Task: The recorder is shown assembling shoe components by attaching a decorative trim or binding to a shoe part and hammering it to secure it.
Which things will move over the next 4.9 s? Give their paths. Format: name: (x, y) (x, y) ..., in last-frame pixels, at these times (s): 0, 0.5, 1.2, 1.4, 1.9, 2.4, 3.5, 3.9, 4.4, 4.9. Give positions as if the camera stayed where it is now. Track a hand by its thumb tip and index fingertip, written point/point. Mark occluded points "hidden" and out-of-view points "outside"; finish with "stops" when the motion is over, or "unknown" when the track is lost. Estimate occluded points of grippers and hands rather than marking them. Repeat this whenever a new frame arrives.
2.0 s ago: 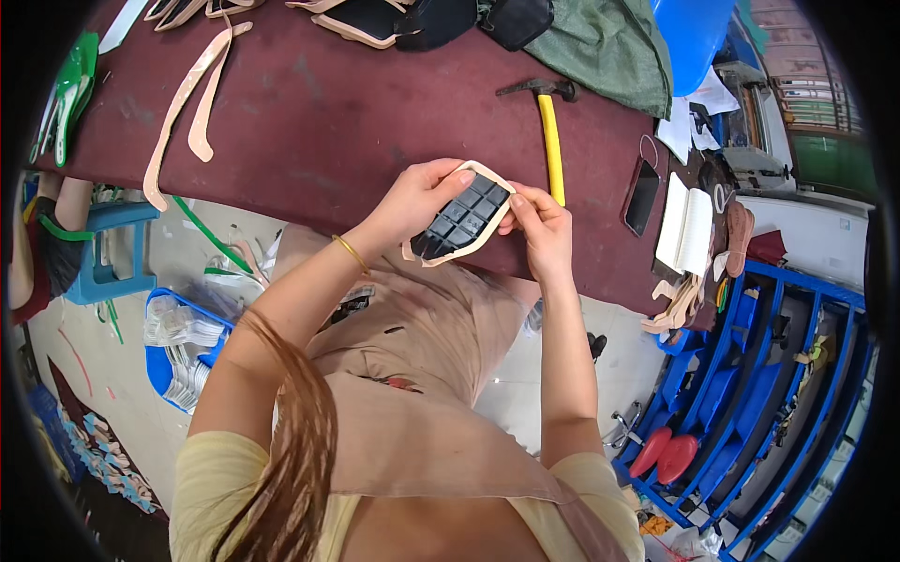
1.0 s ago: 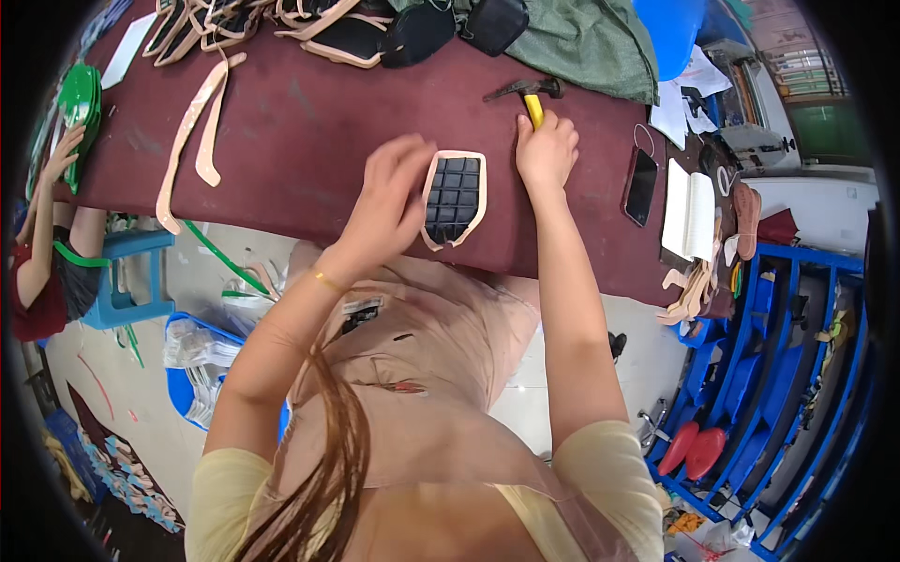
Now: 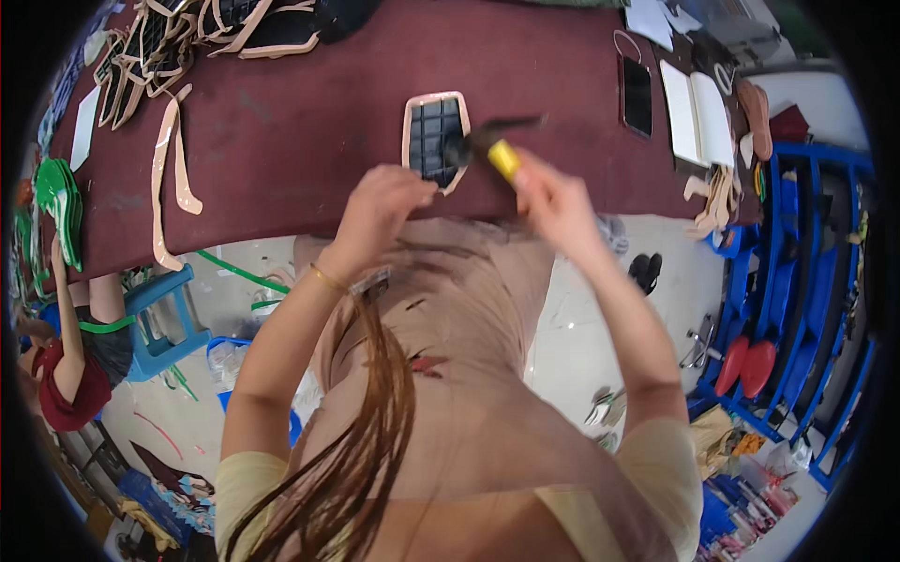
black heel block with beige trim: (436, 140) (357, 193) (353, 193) (351, 191) (242, 65) outside stops
yellow-handled hammer: (506, 160) (426, 115) (446, 210) (446, 193) (519, 83) (521, 90) (521, 88) (528, 95) stops
beige trim strip: (180, 159) (180, 159) (180, 159) (180, 159) (180, 159) hidden (176, 153) (369, 214) (420, 166) (403, 164)
left hand: (422, 199)/(428, 186) (319, 232)/(328, 220) stops
right hand: (517, 176)/(513, 155) (437, 127)/(429, 98) (464, 218)/(457, 191) (456, 211)/(452, 187) (526, 93)/(526, 69) (526, 105)/(530, 79) (530, 102)/(533, 76) (376, 121)/(346, 142) (385, 83)/(360, 94) (370, 91)/(353, 100)

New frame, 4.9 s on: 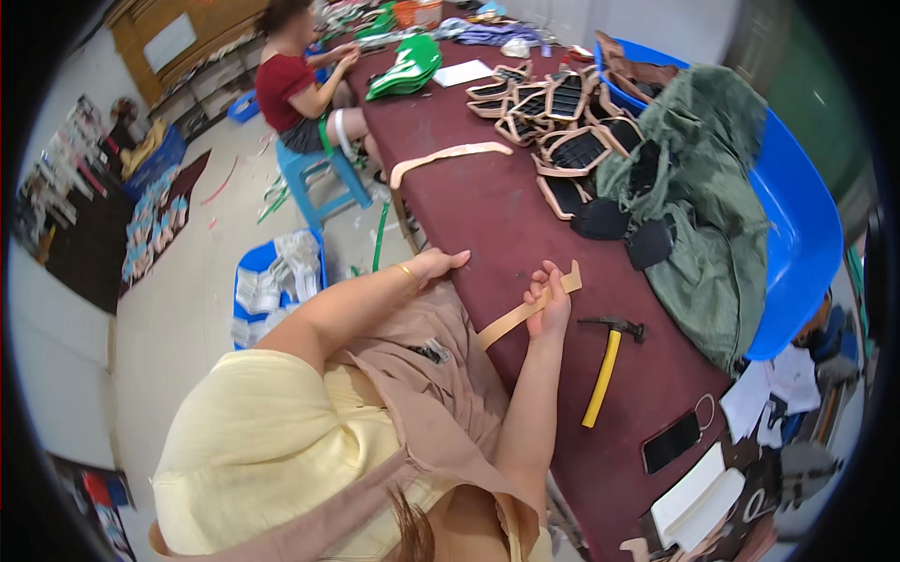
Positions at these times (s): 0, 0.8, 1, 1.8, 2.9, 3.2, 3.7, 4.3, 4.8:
beige trim strip: (517, 316) (522, 312) (518, 320) (537, 341) (353, 277) (347, 259) (453, 290) (561, 272) (603, 314)
beige trim strip: (379, 297) (379, 297) (379, 297) (379, 297) (403, 325) (395, 324) (482, 181) (529, 189) (529, 189)
green woven sack: (696, 204) (696, 204) (696, 204) (696, 204) (696, 204) (696, 204) (696, 204) (696, 204) (706, 185)
left hand: (470, 252)/(461, 263) (421, 388)/(421, 381) (420, 383)/(422, 375) (415, 324)/(424, 336) (343, 256)/(356, 261) (346, 254)/(352, 262) (451, 282)/(445, 296) (574, 235)/(579, 246) (664, 181)/(646, 141)
right hand: (555, 268)/(544, 261) (528, 272)/(529, 270) (530, 274)/(532, 275) (551, 278)/(552, 297) (395, 318)/(390, 321) (378, 311)/(380, 314) (477, 178)/(483, 156) (555, 300)/(568, 281) (676, 172)/(677, 177)

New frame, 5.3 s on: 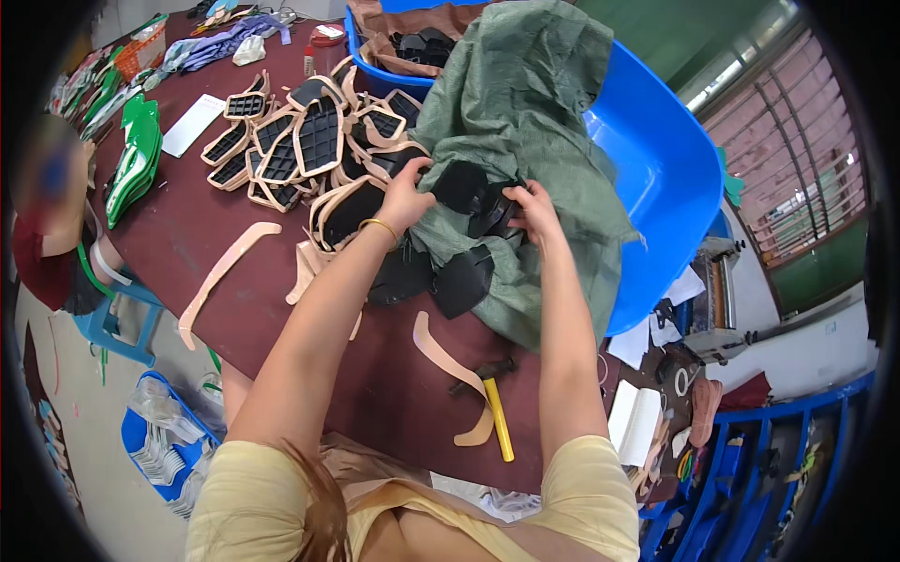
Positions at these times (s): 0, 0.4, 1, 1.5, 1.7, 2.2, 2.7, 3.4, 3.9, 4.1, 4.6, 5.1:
beige trim strip: (470, 377) (470, 377) (470, 377) (470, 377) (470, 377) (470, 377) (470, 377) (484, 366) (429, 433) (435, 432) (504, 336) (558, 322)
black heel block: (399, 274) (399, 274) (399, 274) (399, 274) (399, 274) (399, 274) (399, 274) (399, 274) (399, 274) (423, 275) (399, 334) (299, 410)
black heel block: (495, 208) (592, 206) (544, 256) (507, 294) stops
green woven sack: (527, 155) (520, 180) (527, 196) (527, 253) (527, 253) (527, 253) (527, 253) (527, 253) (527, 253) (527, 253) (525, 206) (511, 208)
left hand: (433, 202)/(431, 164) (448, 193)/(437, 153) (437, 234)/(411, 180) outside outside outside (387, 538)/(416, 521) (389, 452)/(410, 435) (457, 386)/(471, 385) (438, 295)/(426, 290) (403, 354)/(403, 341) (286, 410)/(283, 394)
right hand: (505, 187)/(512, 182) (612, 190)/(615, 175) (602, 317)/(615, 297) (488, 357)/(510, 331) (503, 384)/(524, 364) (495, 404)/(515, 386) (490, 387)/(511, 367) (486, 392)/(495, 387) (426, 451)/(447, 416) (416, 431)/(402, 432) (501, 280)/(505, 268) (565, 280)/(557, 274)

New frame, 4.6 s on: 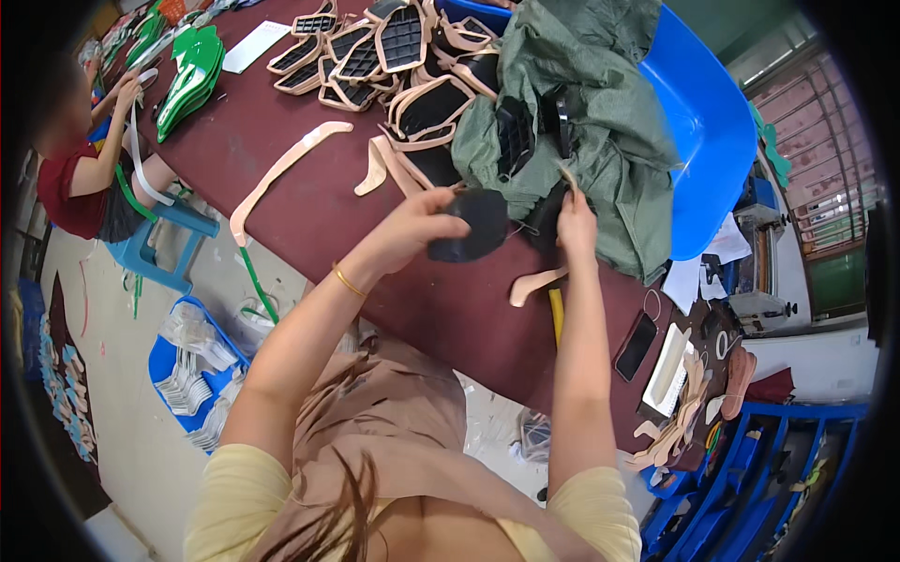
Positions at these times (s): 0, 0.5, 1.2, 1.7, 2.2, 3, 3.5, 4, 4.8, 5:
beige trim strip: (565, 253) (621, 238) (523, 361) (528, 351) (282, 358) (389, 346) (391, 337) (380, 384) (356, 443) (364, 446)
black heel block: (470, 225) (359, 279) (378, 320) (374, 253) (420, 300) (375, 294) (370, 294) (371, 327) (368, 366) (375, 369)
green woven sack: (591, 126) (578, 126) (532, 162) stops
left hand: (475, 242)/(474, 231) (354, 266)/(351, 253) (345, 253)/(389, 258) (384, 257)/(387, 225) (392, 288)/(398, 268) (367, 282)/(382, 270) (363, 287)/(375, 271) (363, 321)/(389, 292) (348, 385)/(397, 325) (354, 392)/(402, 333)
right hand: (565, 195)/(568, 187) (629, 197)/(620, 193) (600, 307)/(526, 280) (540, 301)/(526, 291) (304, 342)/(307, 314) (413, 346)/(434, 339) (411, 339)/(429, 339) (414, 358)/(422, 345) (419, 365)/(432, 348) (425, 355)/(435, 342)

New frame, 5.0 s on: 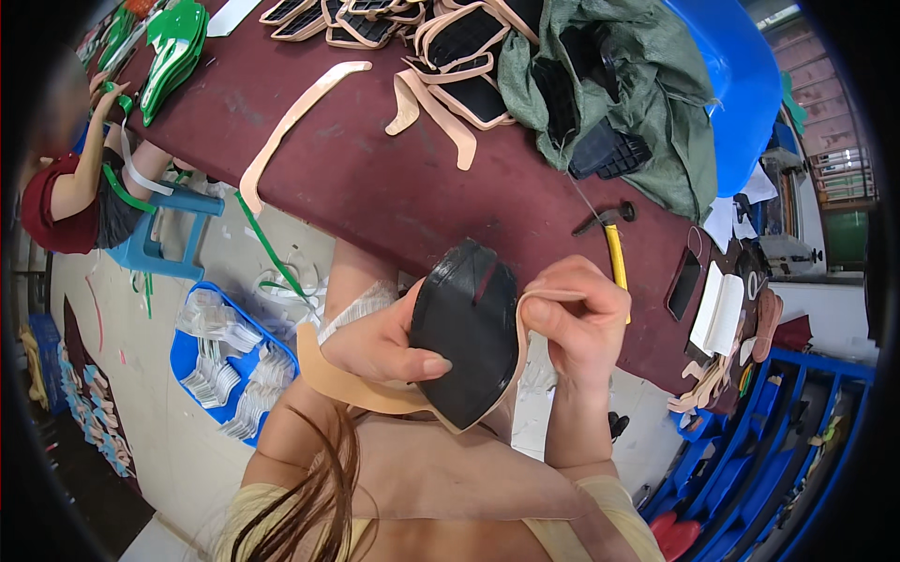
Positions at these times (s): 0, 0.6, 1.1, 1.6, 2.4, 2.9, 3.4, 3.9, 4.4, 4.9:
beige trim strip: (460, 429) (524, 320) (504, 289) (469, 315) (457, 347) (467, 333) (489, 358) (392, 369) (474, 289) (504, 277)
black heel block: (465, 333) (518, 235) (533, 230) (504, 276) (492, 287) (465, 279) (488, 289) (421, 356) (523, 250) (513, 282)
left hand: (439, 365)/(477, 284) (480, 249)/(465, 159) (454, 265)/(452, 232) (458, 207)/(464, 181) (444, 219)/(467, 204) (436, 207)/(449, 230) (482, 228)/(489, 200) (443, 187)/(513, 212) (478, 252)/(477, 212) (427, 207)/(476, 230)
right hand: (522, 308)/(531, 292) (527, 266)/(568, 193) (557, 224)/(554, 198) (524, 272)/(523, 229) (504, 315)/(527, 244) (482, 228)/(477, 205) (526, 222)/(490, 215) (476, 311)/(477, 268) (592, 221)/(559, 200) (551, 286)/(532, 260)

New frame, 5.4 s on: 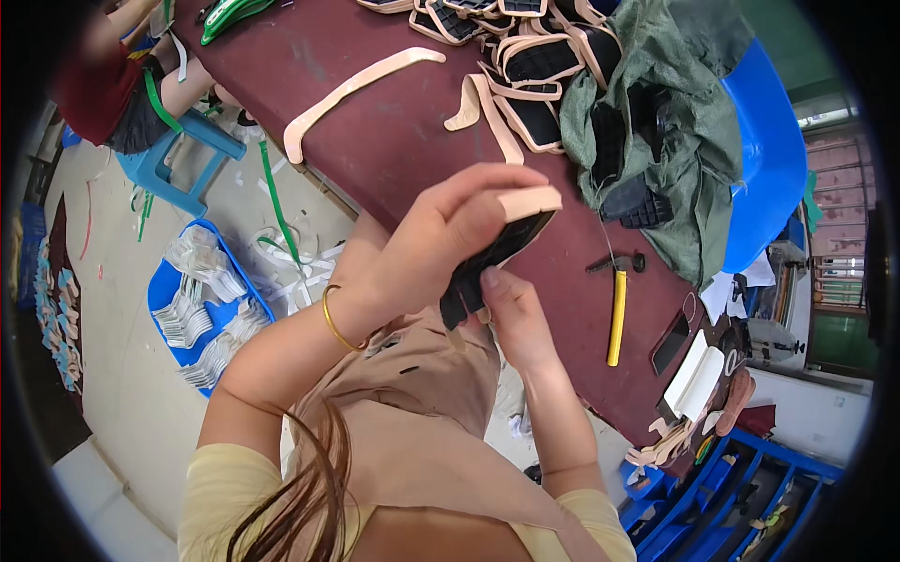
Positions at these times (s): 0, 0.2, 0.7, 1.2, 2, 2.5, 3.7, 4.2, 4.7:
yellow-handled hammer: (619, 302) (619, 302) (619, 302) (619, 302) (619, 302) (619, 302) (619, 302) (619, 302) (622, 330)
beige trim strip: (527, 201) (528, 209) (489, 172) (546, 177) (526, 207) (523, 226) (536, 238) (534, 233) (508, 211)
black heel block: (492, 257) (496, 252) (473, 232) (534, 231) (506, 250) (496, 266) (500, 268) (504, 268) (495, 251)
left hand: (475, 195)/(530, 181) (501, 236)/(528, 183) (412, 135)/(494, 187) (489, 256)/(482, 289) (504, 216)/(515, 207) (512, 233)/(522, 231) unknown
right hand: (494, 270)/(466, 302) (484, 276)/(465, 307) (480, 263)/(493, 250) (536, 255)/(549, 256) (540, 245)/(519, 245) (544, 238)/(537, 244) (549, 252)/(542, 247) (540, 246)/(540, 247) (620, 340)/(632, 335)

